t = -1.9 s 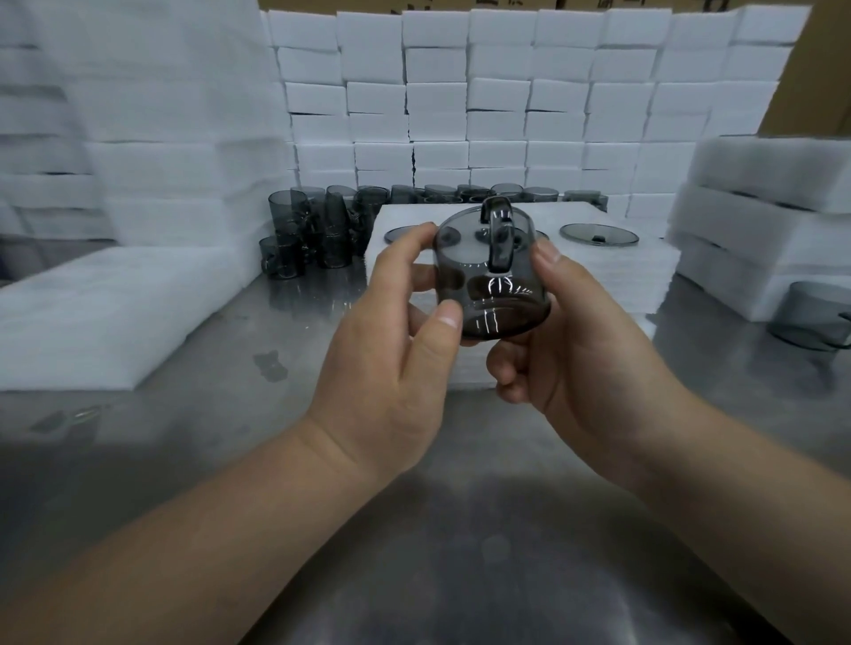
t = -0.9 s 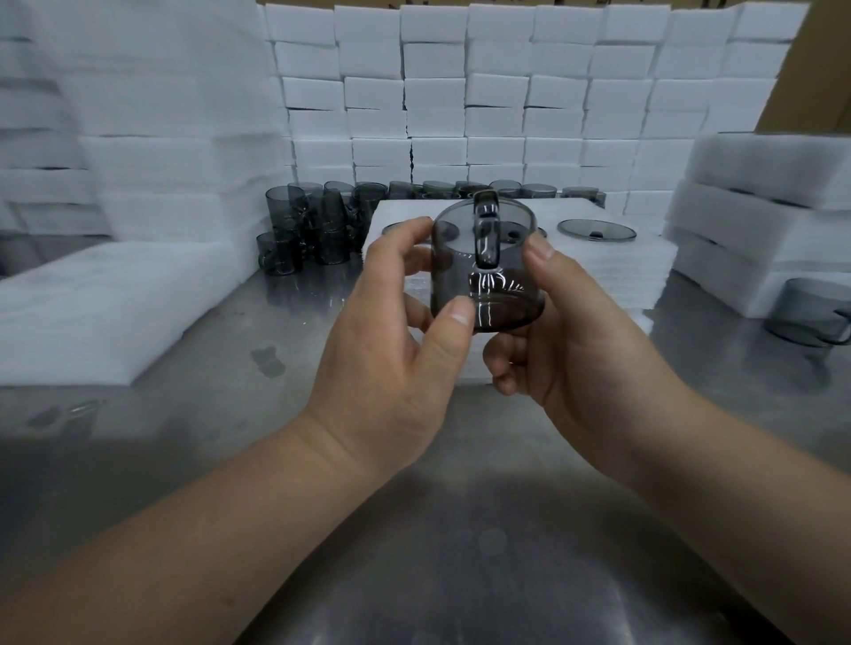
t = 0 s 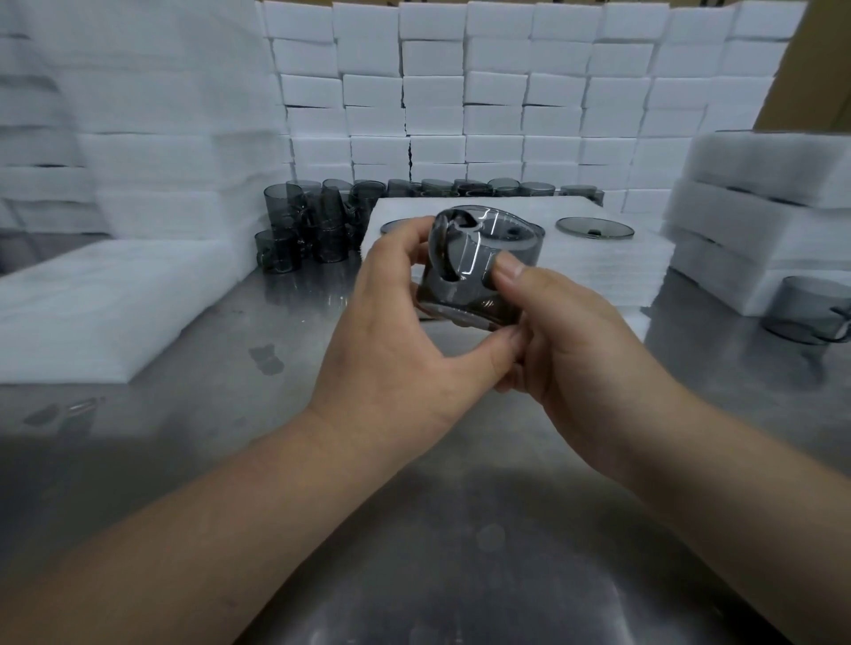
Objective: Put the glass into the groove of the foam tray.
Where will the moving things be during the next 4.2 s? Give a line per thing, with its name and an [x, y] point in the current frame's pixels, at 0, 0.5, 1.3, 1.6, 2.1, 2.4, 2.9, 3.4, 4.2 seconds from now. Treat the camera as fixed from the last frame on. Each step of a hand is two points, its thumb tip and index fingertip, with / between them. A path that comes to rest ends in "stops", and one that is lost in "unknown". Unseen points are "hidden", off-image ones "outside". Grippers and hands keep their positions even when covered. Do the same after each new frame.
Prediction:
smoky gray glass mug: [480, 265] [471, 252] [473, 257] [492, 241] [503, 229] [489, 227] [465, 237] [439, 247] [423, 230]
left hand: [550, 328]/[486, 219] [528, 310]/[468, 226] [507, 287]/[474, 257] [506, 282]/[437, 232] [496, 288]/[476, 171] [491, 280]/[452, 169] [507, 283]/[450, 188] [492, 283]/[453, 221] [410, 237]/[389, 197]
right hand: [479, 275]/[441, 285] [511, 246]/[459, 274] [498, 240]/[448, 273] [520, 235]/[479, 245] [513, 255]/[553, 160] [541, 247]/[538, 169] [532, 261]/[510, 200] [518, 277]/[484, 239] [536, 260]/[513, 236]

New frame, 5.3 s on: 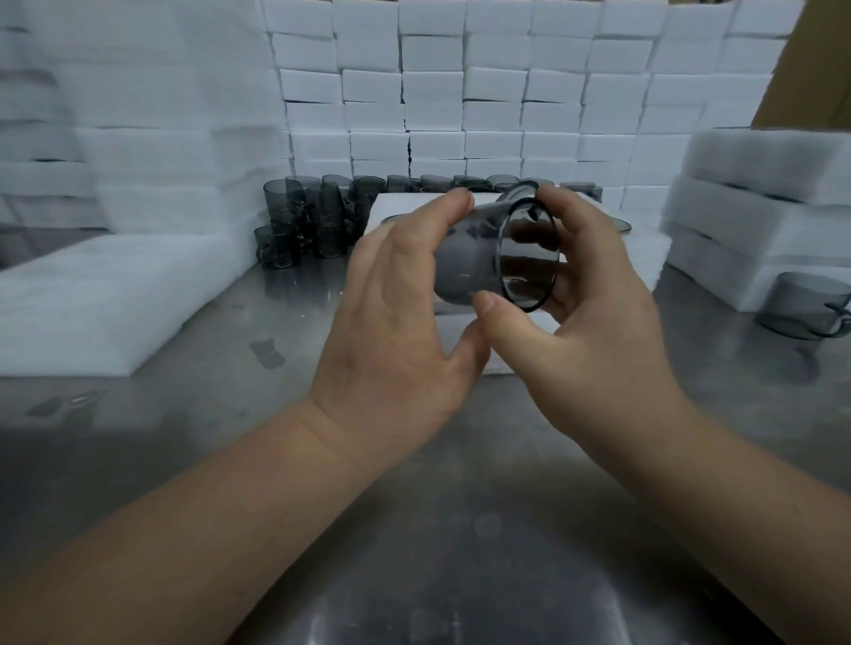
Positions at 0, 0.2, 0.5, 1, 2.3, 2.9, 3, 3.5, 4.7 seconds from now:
smoky gray glass mug: [495, 253] [510, 248] [547, 221] [622, 161] [680, 129] [630, 130] [617, 136] [637, 101] [614, 128]
white foam tray holding glass mugs: [516, 241] [516, 241] [516, 241] [514, 213] [523, 199] [521, 197] stops
left hand: [491, 309]/[455, 189] [480, 309]/[457, 180] [449, 292]/[399, 201] [435, 307]/[404, 266] [451, 285]/[417, 291] stops
right hand: [469, 297]/[523, 175] [470, 278]/[526, 163] [519, 241]/[595, 126] [590, 177]/[683, 92] [670, 136]/[748, 74] [626, 141]/[622, 25] [604, 142]/[580, 62] [627, 128]/[610, 41] [622, 84]/[590, 26]

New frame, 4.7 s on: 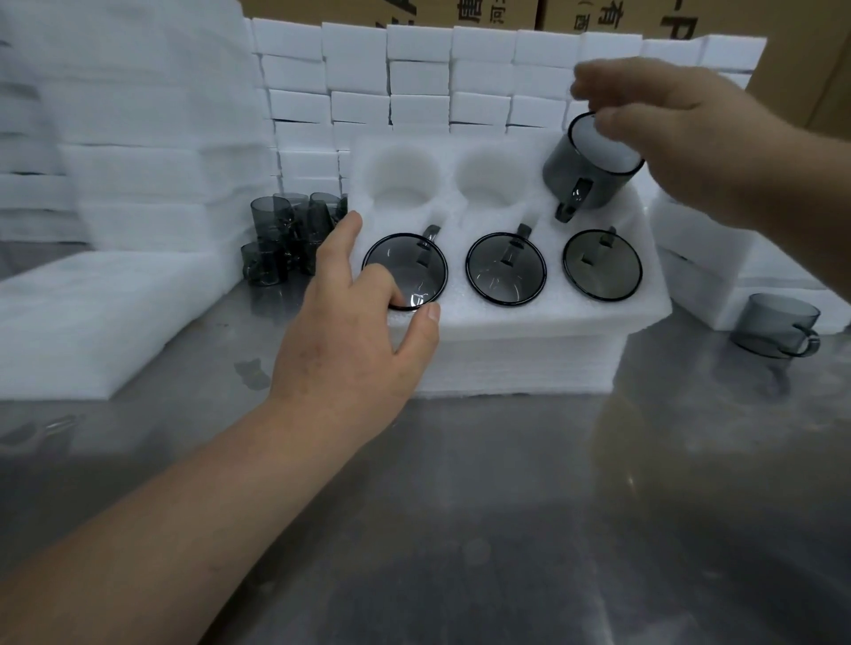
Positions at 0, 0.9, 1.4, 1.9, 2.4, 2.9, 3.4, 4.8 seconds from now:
smoky gray glass mug: [593, 160] [593, 160] [594, 164] [579, 172] [576, 176] [590, 174] [563, 199] [538, 229]
white foam tray holding glass mugs: [501, 231] [502, 232] [503, 232] [501, 233] [502, 234] [508, 233] [503, 251] [497, 266]
left hand: [436, 310]/[399, 315] [432, 311]/[397, 312] [433, 310]/[398, 313] [432, 310]/[395, 312] [434, 307]/[398, 313] [435, 302]/[400, 314] [434, 296]/[403, 315] [336, 262]/[374, 264]
right hand: [600, 119]/[569, 65] [592, 93]/[550, 150] [595, 82]/[598, 109] [524, 124]/[554, 96] [514, 123]/[539, 117] [553, 101]/[563, 128] [514, 153]/[551, 190] [650, 199]/[606, 232]

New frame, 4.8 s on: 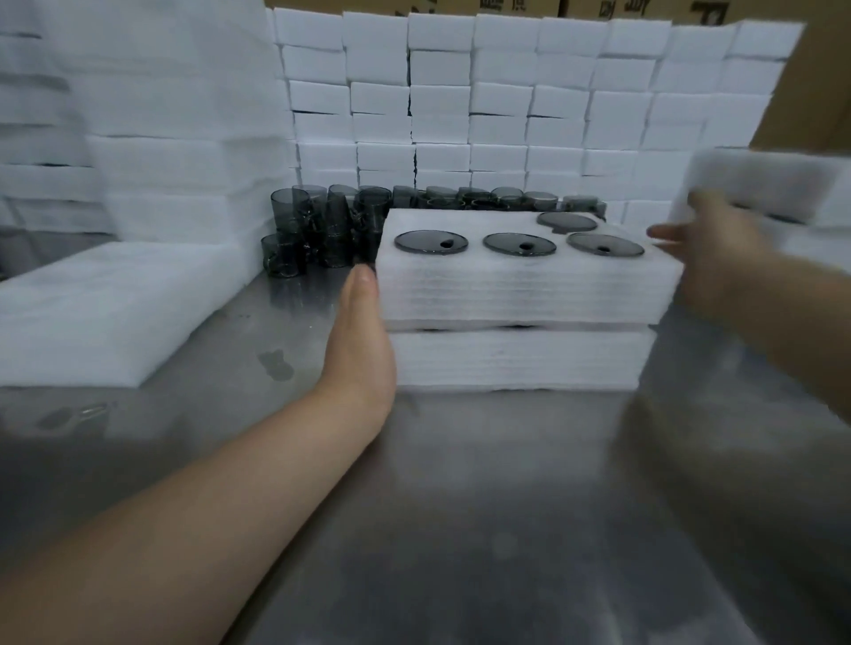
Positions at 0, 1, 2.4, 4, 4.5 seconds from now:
smoky gray glass mug: [566, 223] [505, 222] stops
white foam tray holding glass mugs: [523, 261] [442, 262] stops
white foam tray: [519, 358] [451, 356] [450, 353] stops
left hand: [361, 255]/[398, 257] [285, 283]/[318, 291] [285, 283]/[316, 295] unknown
right hand: [679, 193]/[632, 227] [566, 238]/[521, 250] [575, 247]/[516, 263] unknown

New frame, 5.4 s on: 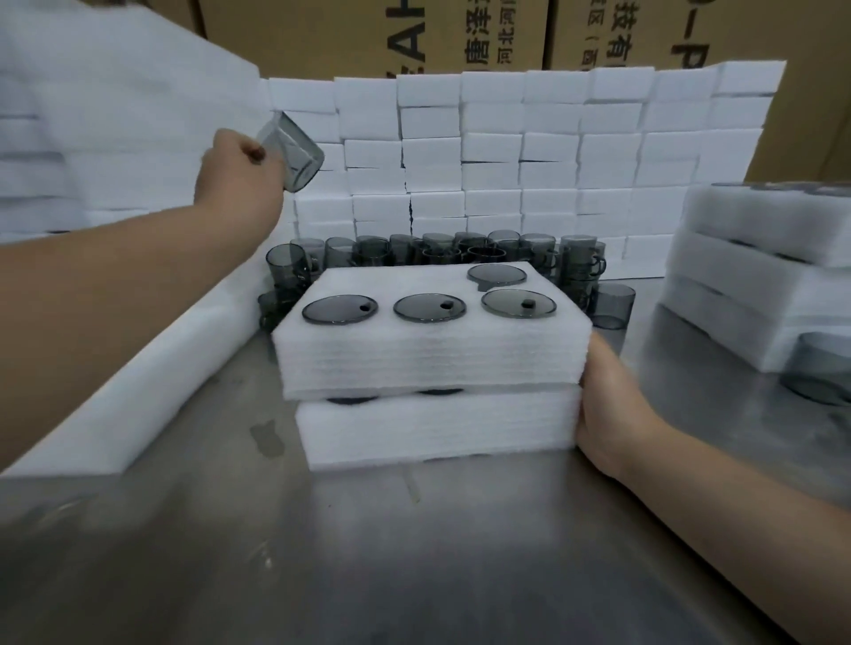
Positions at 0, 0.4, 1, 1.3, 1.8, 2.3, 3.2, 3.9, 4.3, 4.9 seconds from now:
smoky gray glass mug: [287, 152] [399, 247] [413, 376] [436, 394] [455, 412] [491, 386] [491, 381] [454, 356] [419, 336] [437, 383]
left hand: [269, 146]/[261, 150] [322, 234]/[371, 257] [361, 341]/[374, 366] [388, 355]/[401, 373] [417, 381]/[423, 355] [454, 398]/[451, 367] [527, 452]/[459, 345] [486, 396]/[418, 311] [407, 357]/[390, 311] [356, 348]/[416, 370]
right hand: [554, 311]/[510, 316] [561, 310]/[529, 311] [615, 314]/[637, 244] [490, 371]/[418, 394] [496, 375]/[416, 418] [516, 368]/[478, 393] [489, 427]/[500, 364] [506, 411]/[491, 343] [510, 406]/[503, 348] [486, 406]/[473, 369]

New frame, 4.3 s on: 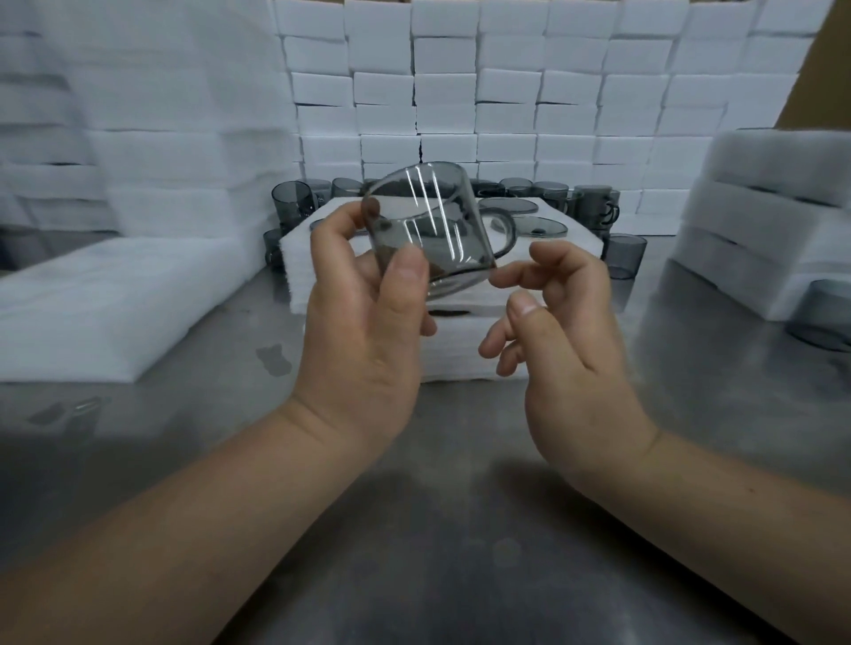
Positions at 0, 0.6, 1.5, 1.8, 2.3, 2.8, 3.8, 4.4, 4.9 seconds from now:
smoky gray glass mug: [509, 207] [509, 207] [509, 207] [509, 207] [509, 207] [509, 207] [509, 207] [509, 207] [526, 168]
smoky gray glass mug: [429, 229] [445, 281] [436, 246] [433, 242] [504, 250] [508, 250] [402, 221] [386, 208] [373, 196]
left hand: [418, 240]/[400, 209] [367, 228]/[423, 278] [477, 260]/[400, 202] [491, 277]/[385, 179] [477, 295]/[454, 199] [493, 291]/[467, 196] [448, 254]/[353, 158] [418, 235]/[349, 172] [409, 222]/[333, 164]
right hand: [518, 301]/[513, 251] [494, 300]/[482, 272] [479, 317]/[495, 240] [452, 347]/[477, 210] [490, 323]/[548, 204] [503, 314]/[556, 202] [593, 204]/[608, 163] [570, 234]/[551, 251] [570, 255]/[533, 226]

